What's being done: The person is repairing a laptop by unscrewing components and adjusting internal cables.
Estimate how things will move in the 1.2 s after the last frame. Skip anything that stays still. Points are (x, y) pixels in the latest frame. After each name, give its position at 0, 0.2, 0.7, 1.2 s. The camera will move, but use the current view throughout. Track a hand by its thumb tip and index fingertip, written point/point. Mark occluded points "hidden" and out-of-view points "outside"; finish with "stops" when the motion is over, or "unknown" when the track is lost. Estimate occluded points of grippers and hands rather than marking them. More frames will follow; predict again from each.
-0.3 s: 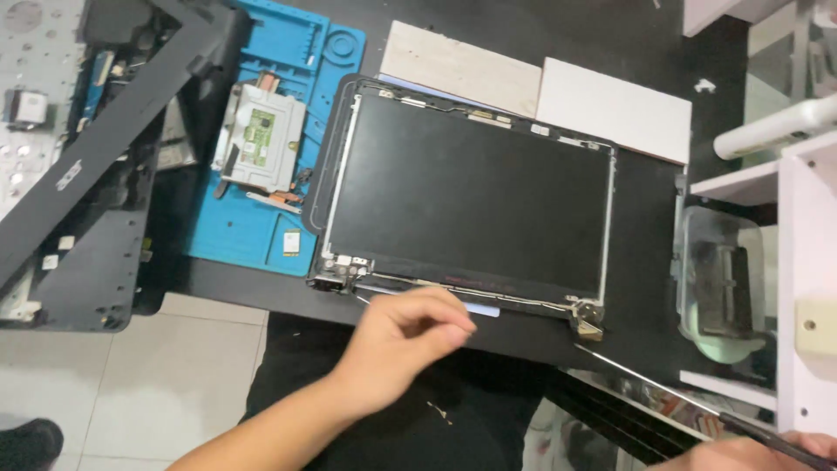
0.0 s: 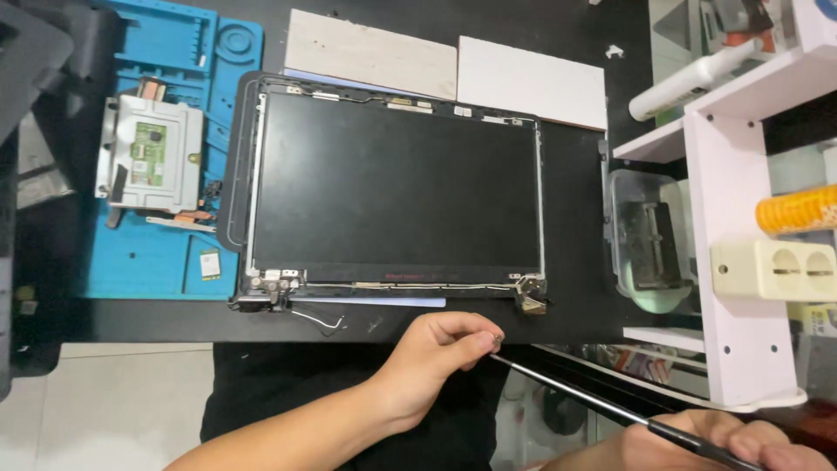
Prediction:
small dark screw piece: (497, 343) (494, 342) (488, 337) (480, 331)
left hand: (489, 340)/(499, 341) (486, 338)/(495, 340) (482, 335)/(493, 336) (475, 329)/(486, 330)
right hand: (759, 457)/(765, 457) outside/(792, 469) (774, 461)/(831, 451) outside/(796, 448)

